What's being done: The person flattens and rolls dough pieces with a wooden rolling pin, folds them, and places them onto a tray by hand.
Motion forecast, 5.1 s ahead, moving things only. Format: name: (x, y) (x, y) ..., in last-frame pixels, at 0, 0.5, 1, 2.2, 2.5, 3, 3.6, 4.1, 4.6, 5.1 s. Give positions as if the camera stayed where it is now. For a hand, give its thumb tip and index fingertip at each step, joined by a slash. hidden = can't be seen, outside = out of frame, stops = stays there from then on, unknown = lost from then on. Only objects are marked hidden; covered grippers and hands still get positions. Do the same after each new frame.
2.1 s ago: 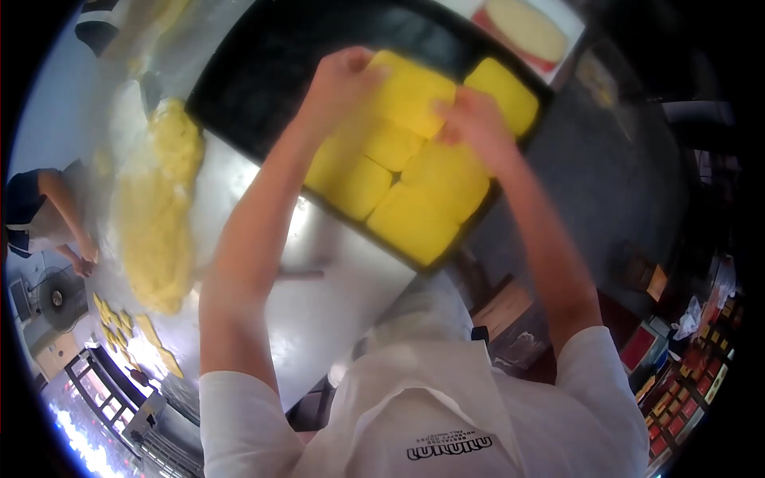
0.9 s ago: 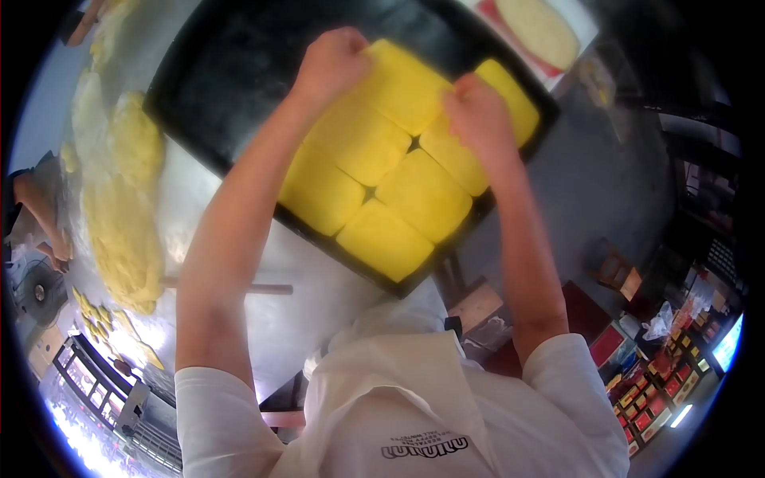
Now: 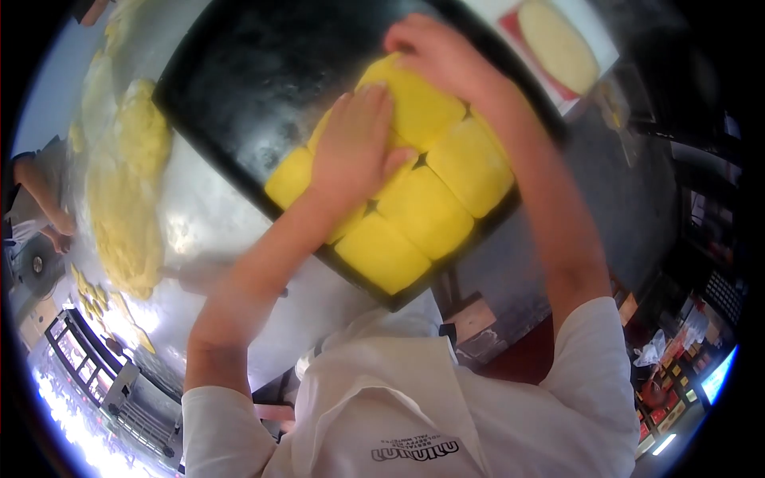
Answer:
flat yellow dough square: (145, 341) (145, 341) (145, 341) (145, 341) (145, 341) (145, 341) (145, 341) (153, 314) (150, 320) (150, 347)
wooden rolling pin: (206, 278) (206, 278) (206, 278) (206, 278) (206, 278) (206, 278) (222, 288) (219, 272) (218, 273) (226, 255)
left hand: (408, 146)/(389, 95) (394, 132)/(386, 91) (365, 61)/(367, 43) (420, 196)/(424, 151) (415, 194)/(421, 151) (286, 316)/(267, 297) (175, 358)/(167, 360) (153, 326)/(155, 330) (148, 330)/(149, 331) (164, 354)/(156, 354)
right hand: (400, 57)/(400, 46) (399, 49)/(399, 39) (418, 38)/(409, 24) (465, 80)/(452, 58) (475, 65)/(464, 41) (269, 246)/(256, 219) (230, 301)/(202, 288) (222, 291)/(203, 275) (221, 291)/(201, 276) (232, 277)/(218, 254)

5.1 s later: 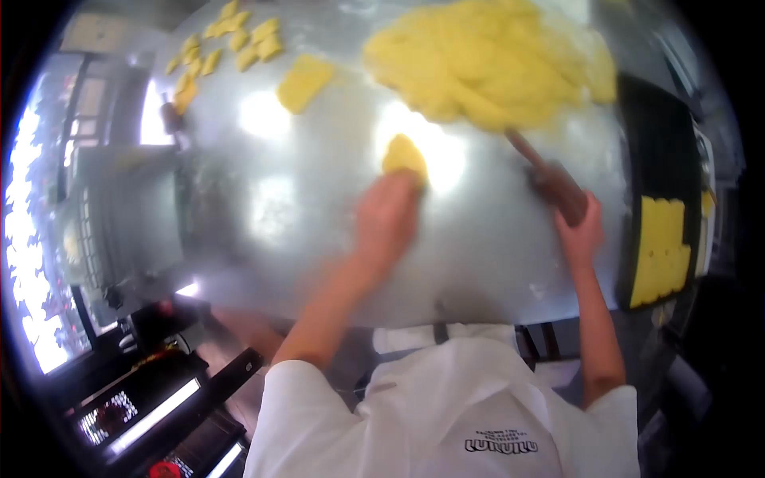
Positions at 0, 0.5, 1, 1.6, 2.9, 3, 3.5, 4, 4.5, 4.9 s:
flat yellow dough square: (404, 161) (489, 218) (489, 219) (492, 226) (544, 247) (524, 247) (507, 242) (512, 245) (504, 243) (511, 241)
wooden rolling pin: (559, 192) (546, 214) (548, 217) (503, 206) (587, 203) (588, 202) (582, 200) (582, 210) (548, 243) (572, 216)
left hand: (412, 191)/(412, 178) (446, 203)/(431, 173) (474, 212)/(450, 182) (449, 192)/(435, 198) (528, 263)/(536, 254) (517, 281)/(532, 266) (512, 279)/(518, 231) (525, 273)/(520, 235) (489, 245)/(461, 220) (530, 239)/(506, 203)
right hand: (560, 212)/(583, 191) (538, 239)/(549, 223) (545, 240)/(567, 217) (520, 227)/(523, 188) (595, 226)/(605, 211) (595, 227)/(605, 211) (590, 225)/(597, 211) (585, 232)/(593, 215) (551, 269)/(560, 248) (570, 243)/(593, 216)

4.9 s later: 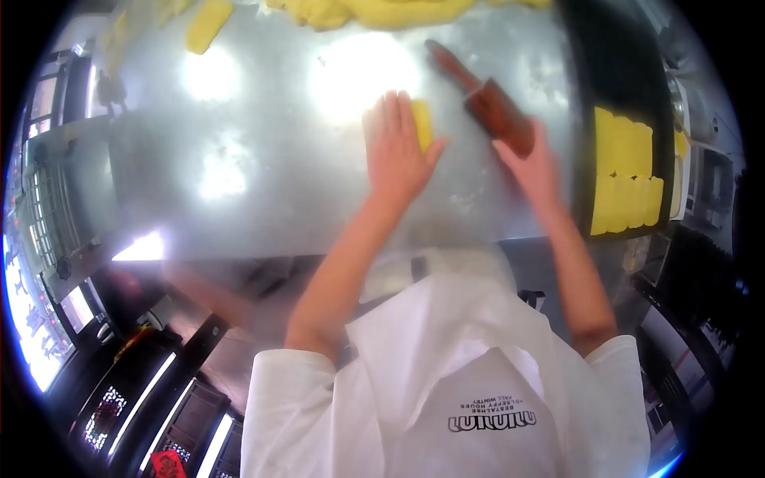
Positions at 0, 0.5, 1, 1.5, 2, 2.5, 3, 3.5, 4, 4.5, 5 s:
flat yellow dough square: (409, 131) (409, 131) (409, 131) (415, 143) (417, 147) (422, 151) (581, 152) (668, 165) (660, 157) stops
wooden rolling pin: (500, 117) (415, 137) (424, 170) (531, 85) (544, 83) stops
left hand: (441, 138)/(401, 97) (351, 132)/(341, 148) (357, 154)/(347, 171) (402, 103)/(401, 81) (410, 115)/(402, 111) (421, 132)/(414, 121) (600, 145)/(594, 134) (676, 154)/(672, 148) (664, 144)/(660, 138) (670, 144)/(664, 135) (668, 139)/(664, 131)
right hand: (498, 145)/(526, 115) (438, 155)/(440, 107) (440, 193)/(449, 135) (545, 108)/(556, 99) (575, 156)/(592, 136) (492, 173)/(496, 151) (573, 165)/(561, 144) (669, 179)/(663, 182) (668, 172)/(663, 177) (669, 173)/(663, 180) (668, 179)/(665, 180)

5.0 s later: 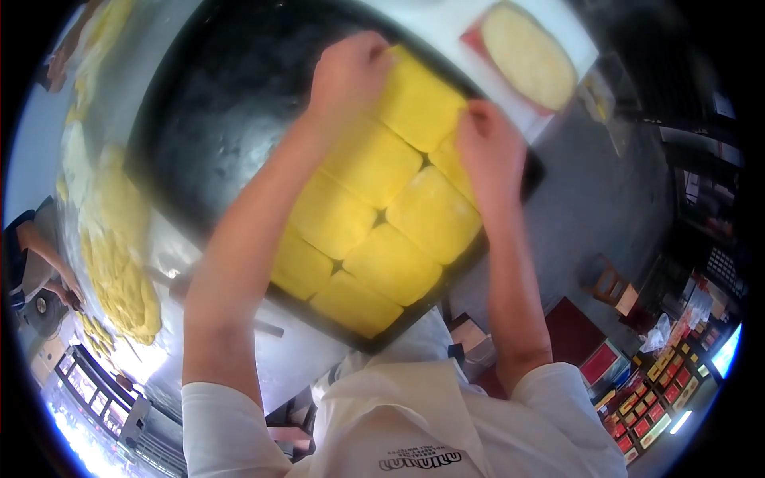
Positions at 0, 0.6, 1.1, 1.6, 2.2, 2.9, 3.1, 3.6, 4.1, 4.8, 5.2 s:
flat yellow dough square: (128, 349) (128, 349) (128, 349) (128, 349) (128, 349) (128, 349) (128, 349) (128, 349) (132, 335) (154, 386) (202, 359)
wooden rolling pin: (203, 299) (203, 299) (203, 299) (203, 299) (203, 299) (203, 299) (203, 299) (216, 322) (214, 316) (216, 298) (218, 320)
left hand: (395, 56)/(382, 50) (393, 50)/(381, 49) (358, 71)/(354, 54) (361, 127)/(363, 91) (427, 206)/(423, 151) (267, 357)/(256, 344) (252, 376)/(230, 365) (173, 382)/(165, 381) (139, 347)/(139, 349) (146, 386)/(147, 379) (183, 374)/(171, 362)
right hand: (465, 112)/(470, 110) (453, 133)/(460, 111) (460, 133)/(465, 108) (421, 113)/(418, 76) (466, 202)/(463, 181) (376, 269)/(368, 238) (238, 358)/(210, 336) (230, 335)/(199, 323) (227, 327)/(198, 314) (234, 311)/(211, 292) (232, 343)/(233, 319)

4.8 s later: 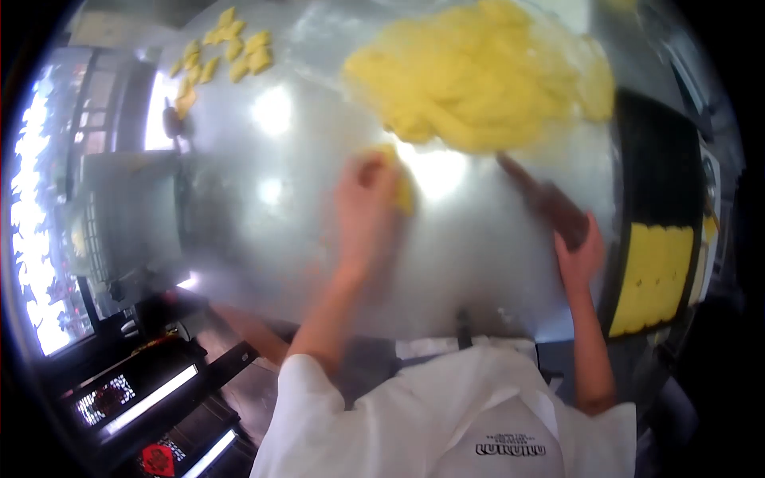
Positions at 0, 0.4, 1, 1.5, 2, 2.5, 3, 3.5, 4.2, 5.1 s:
flat yellow dough square: (392, 179) (517, 238) (515, 238) (515, 238) (526, 259) (524, 261) (522, 257) (523, 257) (523, 264) (523, 264)
wooden rolling pin: (559, 214) (586, 237) (574, 259) (590, 241) (590, 233) (595, 225) (595, 225) (595, 225) (569, 250) (531, 270)
left hand: (397, 165)/(385, 158) (452, 219)/(442, 190) (503, 215)/(497, 185) (511, 224)/(507, 211) (533, 292)/(542, 275) (506, 250)/(495, 209) (495, 253)/(483, 218) (499, 252)/(489, 224) (498, 236)/(492, 208) (484, 247)/(473, 248)
right hand: (563, 237)/(588, 214) (584, 263)/(591, 248) (569, 282)/(585, 266) (581, 261)/(613, 245) (582, 255)/(612, 235) (575, 280)/(597, 251) (553, 275)/(572, 244) (558, 274)/(578, 251) (570, 275)/(590, 238) (542, 284)/(561, 247)

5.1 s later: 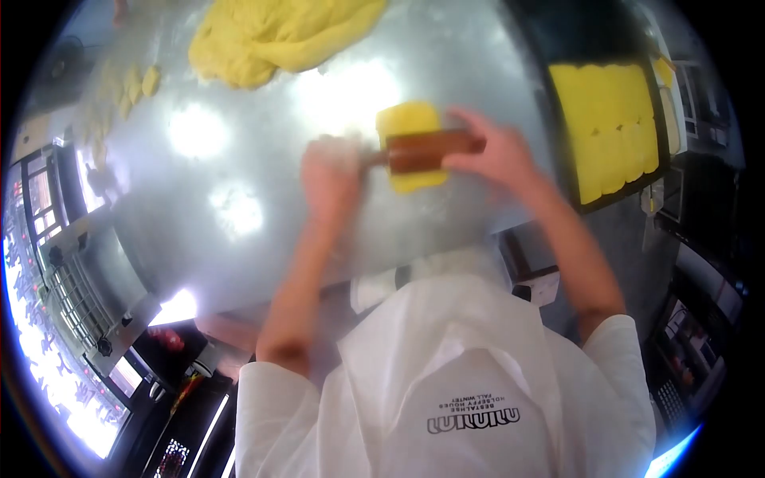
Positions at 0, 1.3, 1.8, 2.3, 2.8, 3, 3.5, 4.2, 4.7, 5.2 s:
wooden rolling pin: (432, 151) (491, 85) stops
left hand: (357, 146)/(351, 153) (357, 166)/(349, 136) unknown
right hand: (447, 159)/(458, 111) (418, 132)/(406, 128) (411, 143)/(402, 139) (416, 147)/(417, 142) (395, 163)/(416, 156) (399, 166)/(420, 160) (429, 112)/(441, 102) (428, 108)/(438, 100) (444, 167)/(462, 156) (437, 176)/(459, 158)

